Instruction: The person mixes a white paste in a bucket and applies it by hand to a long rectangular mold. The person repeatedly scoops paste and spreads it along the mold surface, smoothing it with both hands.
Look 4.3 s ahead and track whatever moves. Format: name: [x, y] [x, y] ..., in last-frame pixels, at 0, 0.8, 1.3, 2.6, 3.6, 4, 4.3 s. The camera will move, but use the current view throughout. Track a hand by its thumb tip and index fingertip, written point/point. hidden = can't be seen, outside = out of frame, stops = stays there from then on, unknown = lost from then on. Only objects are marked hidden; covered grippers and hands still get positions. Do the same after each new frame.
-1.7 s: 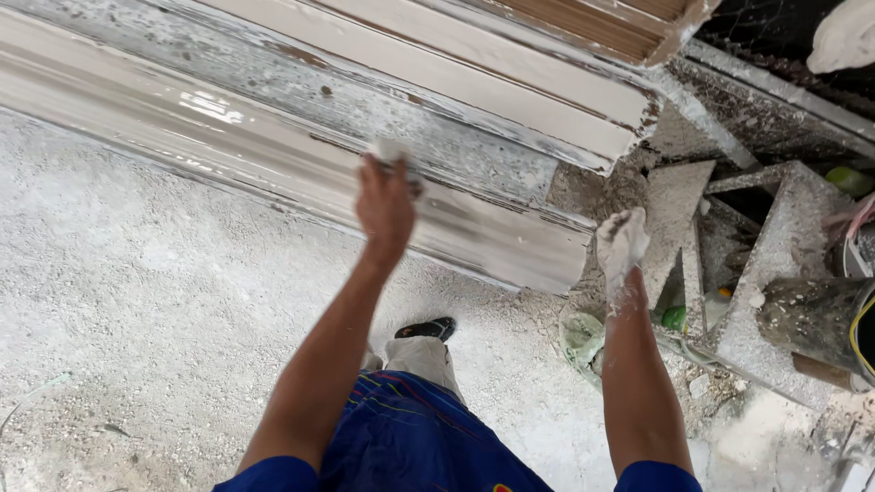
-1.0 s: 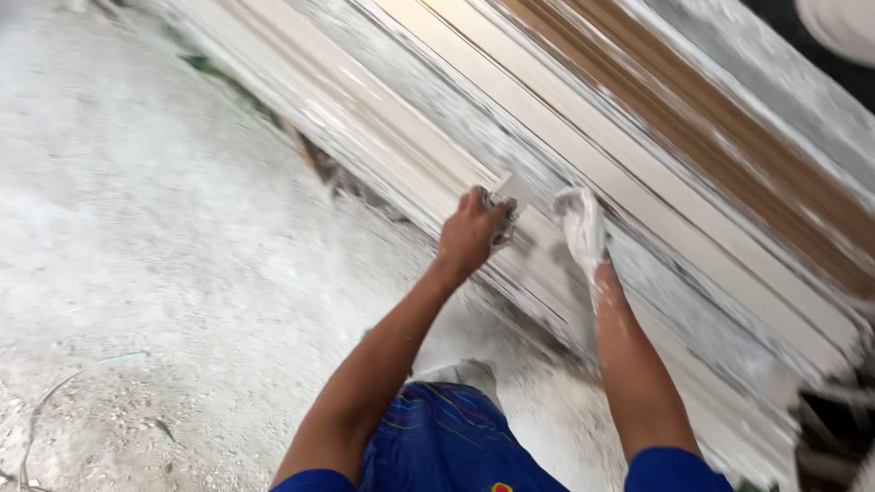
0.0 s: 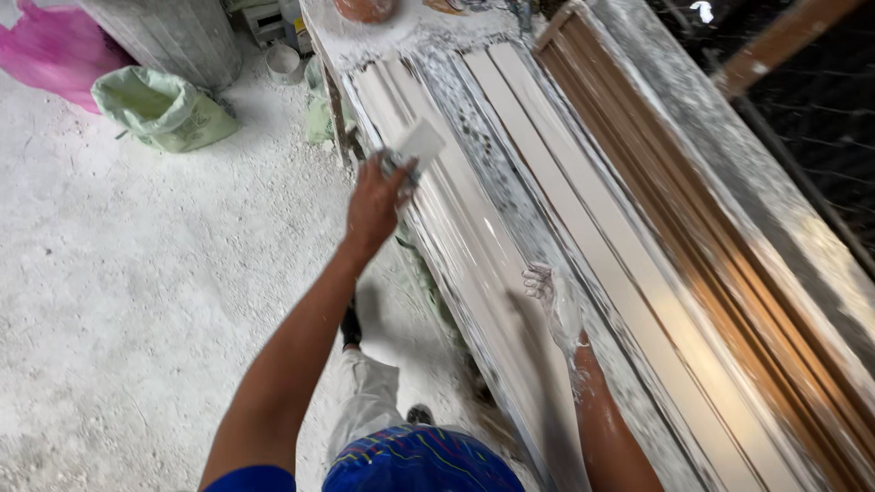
small flat scraper: [416, 146] [385, 9] outside stops
left hand: [414, 190]/[417, 162] [383, 76]/[382, 50] [334, 74]/[339, 69] [319, 121]/[312, 105] [331, 134]/[319, 111] [354, 127]/[344, 111] [388, 142]/[368, 118]
right hand: [558, 270]/[533, 268] [436, 128]/[424, 126] [394, 67]/[387, 69] [374, 110]/[367, 108] [381, 141]/[370, 137] [401, 128]/[398, 127] [420, 80]/[415, 73]

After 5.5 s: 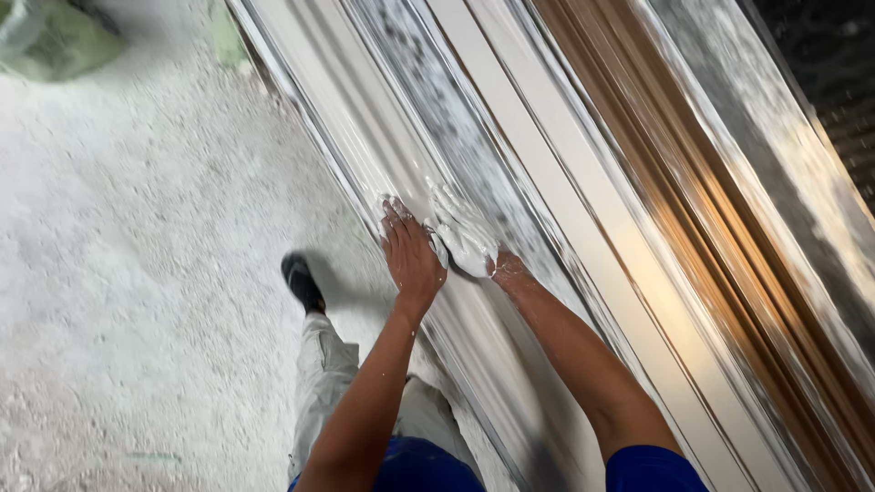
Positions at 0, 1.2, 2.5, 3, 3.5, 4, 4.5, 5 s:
long mold coated with wet plaster: [444, 287] [444, 287] [444, 287] [444, 287] [444, 287] [444, 287] outside outside
left hand: [431, 239]/[404, 211] outside outside outside outside outside outside outside
right hand: [443, 229]/[432, 195] outside outside outside outside outside outside outside

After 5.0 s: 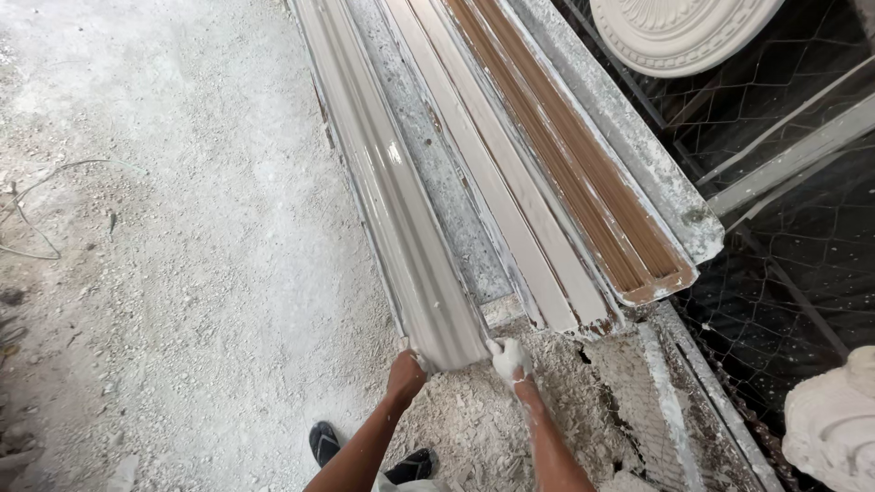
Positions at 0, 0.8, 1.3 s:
long mold coated with wet plaster: [376, 150] [385, 168] [385, 168]
left hand: [426, 365]/[420, 364] [405, 370]/[408, 367] [425, 407]/[426, 410]
right hand: [490, 342]/[492, 346] [506, 369]/[503, 381] outside

